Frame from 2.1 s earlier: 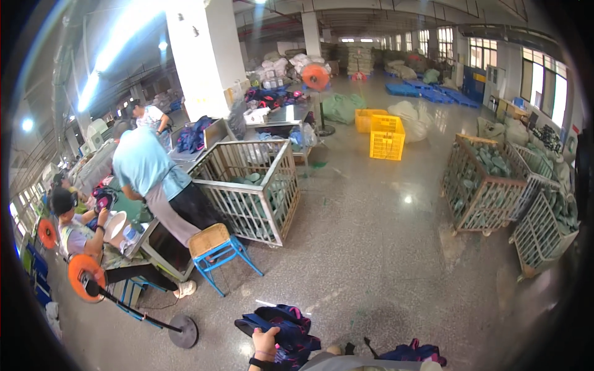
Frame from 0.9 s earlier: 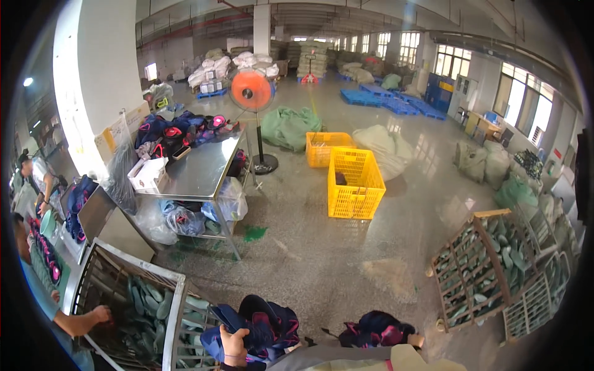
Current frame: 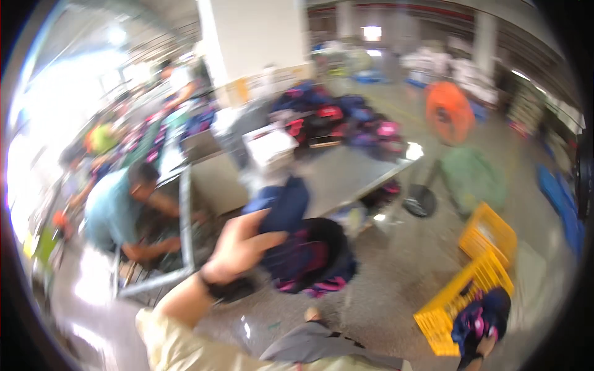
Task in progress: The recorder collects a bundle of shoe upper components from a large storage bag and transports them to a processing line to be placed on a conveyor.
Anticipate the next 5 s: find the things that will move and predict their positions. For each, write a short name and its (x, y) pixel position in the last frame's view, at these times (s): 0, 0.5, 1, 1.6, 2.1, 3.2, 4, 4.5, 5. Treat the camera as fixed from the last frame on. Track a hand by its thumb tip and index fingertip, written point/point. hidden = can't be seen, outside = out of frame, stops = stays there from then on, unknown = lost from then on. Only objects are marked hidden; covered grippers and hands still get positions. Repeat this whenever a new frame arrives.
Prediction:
navy and pink shoe uppers bundle: (302, 243) (369, 230) (326, 149) (313, 157) (318, 162) (313, 167) (315, 167) (313, 183) (313, 186)
navy and pink shoe uppers stack: hidden hidden hidden (349, 138) (362, 141) (358, 135) (355, 139) (353, 143) (349, 142)
left hand: (283, 237)/(286, 221) (400, 172)/(404, 162) (302, 168)/(301, 161) (328, 185)/(321, 172) (335, 185)/(334, 168) (331, 167)/(328, 160) (330, 152)/(331, 147) (317, 160)/(308, 157) (328, 155)/(326, 157)
right hand: (486, 333)/(493, 328) (421, 253)/(413, 253) (395, 181)/(398, 179) (357, 176)/(360, 167) (368, 169)/(365, 162) (345, 142)/(341, 141) (344, 141)/(344, 138) (347, 141)/(351, 141) (334, 143)/(332, 143)

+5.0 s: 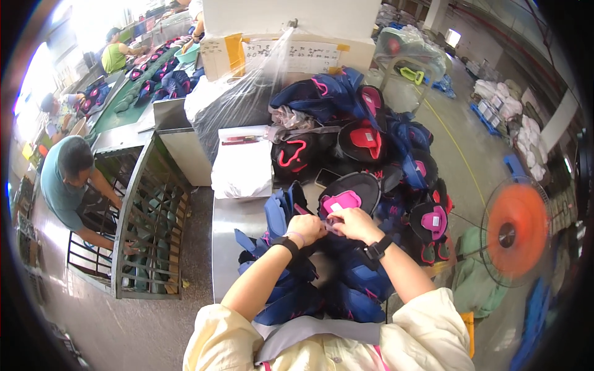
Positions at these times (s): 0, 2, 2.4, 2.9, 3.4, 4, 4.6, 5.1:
navy and pink shoe uppers bundle: (277, 264) (273, 258) (273, 258) (291, 223) (299, 238) stops
navy and pink shoe uppers stack: (357, 255) (390, 238) (390, 238) (390, 238) (386, 247) (375, 250) (380, 248) (375, 255)
white tie string: (327, 225) (304, 172) (282, 200) (220, 207) (261, 188) (298, 171) (287, 271) (299, 172)
left hand: (322, 232)/(318, 230) (313, 182)/(315, 185) (292, 199)/(295, 190) (287, 220)/(282, 212) (263, 180)/(263, 177) (332, 310)/(330, 288) (303, 249)/(302, 254) (361, 237)/(362, 210)
right hand: (338, 225)/(336, 219) (390, 202)/(387, 198) (293, 202)/(290, 210) (292, 226)/(291, 236) (357, 305)/(360, 287) (390, 298)/(396, 289) (392, 296)/(398, 282) (383, 296)/(397, 280)

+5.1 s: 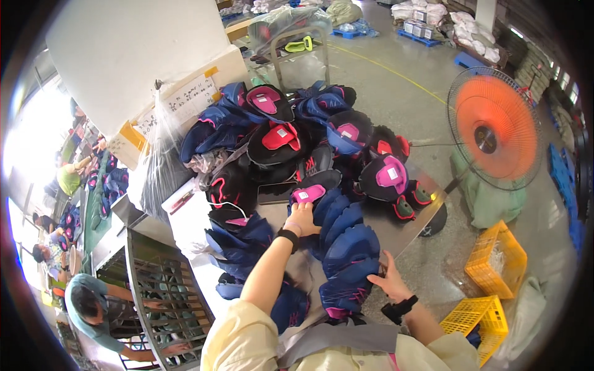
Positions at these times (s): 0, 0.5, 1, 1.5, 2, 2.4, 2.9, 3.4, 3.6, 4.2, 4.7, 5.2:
navy and pink shoe uppers stack: (342, 243) (330, 219) (156, 338) (133, 328) (110, 254) (96, 206) (93, 186) (83, 146) (103, 144) (126, 161) (120, 171) (120, 171)
left hand: (321, 232)/(310, 205) (302, 244)/(294, 237) (157, 347)/(142, 339) (141, 346)/(133, 345) (106, 277)/(98, 273) (88, 230)/(82, 230) (86, 204)/(81, 204) (83, 159)/(78, 154) (100, 156)/(95, 151) (113, 161)/(114, 156) (122, 183)/(119, 173) (139, 210)/(139, 203)
right hand: (370, 278)/(381, 252) (380, 273)/(385, 242) outside/(203, 315) (170, 351)/(161, 313) (152, 283)/(160, 254) (128, 240)/(137, 214) (113, 198)/(119, 175) (94, 154)/(102, 128) (105, 149)/(114, 132) (132, 157)/(139, 149) (108, 191)/(104, 192) (153, 245)/(155, 238)

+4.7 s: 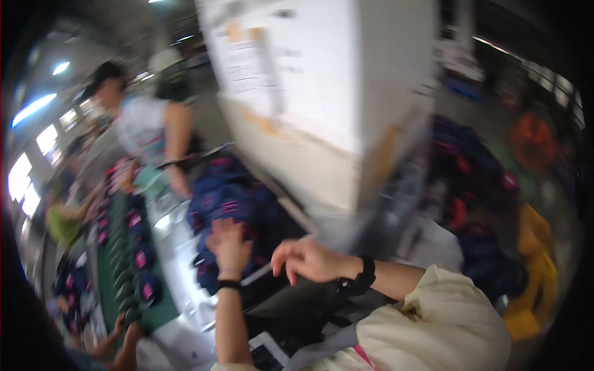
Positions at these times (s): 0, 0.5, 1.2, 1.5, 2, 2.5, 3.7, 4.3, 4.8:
navy and pink shoe uppers bundle: (482, 258) (482, 258) (474, 280) (473, 278) (478, 279) (485, 283) (477, 284) stops
white tie string: hidden hidden (507, 254) (498, 258) (509, 234) (533, 236) (497, 307) (496, 313) (507, 295)
left hand: (247, 243)/(238, 227) (422, 260)/(427, 249) (466, 231)/(467, 223) (485, 248)/(483, 247) (502, 275)/(499, 276) (491, 324)/(489, 323) (492, 318)/(489, 311) (488, 310)/(488, 312) (497, 301)/(495, 299)
right hand: (291, 263)/(278, 266) (432, 298)/(428, 289) (507, 261)/(505, 263) (503, 269)/(503, 271) (521, 239)/(520, 246) (533, 228)/(531, 237) (506, 290)/(503, 290) (501, 302)/(498, 298) (509, 227)/(508, 225)

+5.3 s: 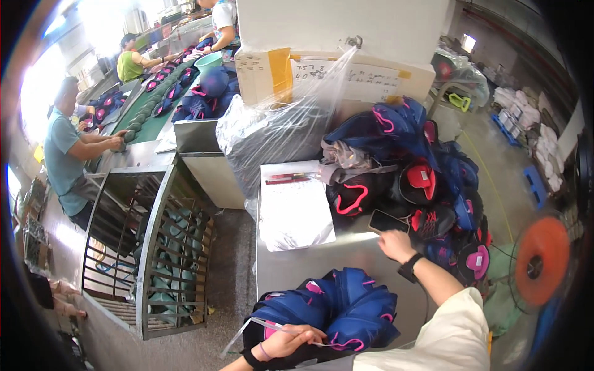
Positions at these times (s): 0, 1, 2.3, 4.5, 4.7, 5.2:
navy and pink shoe uppers bundle: (325, 313) (313, 284) hidden (316, 273) stops
white tie string: (269, 325) (270, 288) hidden (266, 286) stops
red pen: (290, 177) (290, 177) (349, 201) (340, 192) stops
left hand: (310, 332)/(319, 339) (293, 291)/(291, 290) unknown
right hand: (379, 244)/(381, 241) (325, 182)/(327, 182) (328, 196)/(329, 194) (318, 199)/(322, 202) stops

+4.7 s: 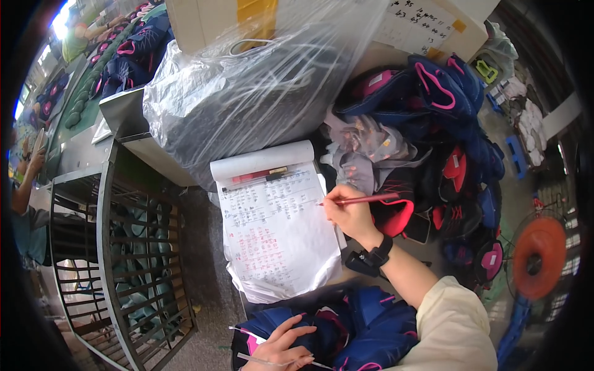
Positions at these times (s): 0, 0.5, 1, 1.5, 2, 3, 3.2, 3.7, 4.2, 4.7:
navy and pink shoe uppers bundle: (334, 331) (334, 331) (327, 330) (323, 328) hidden (324, 327) stops

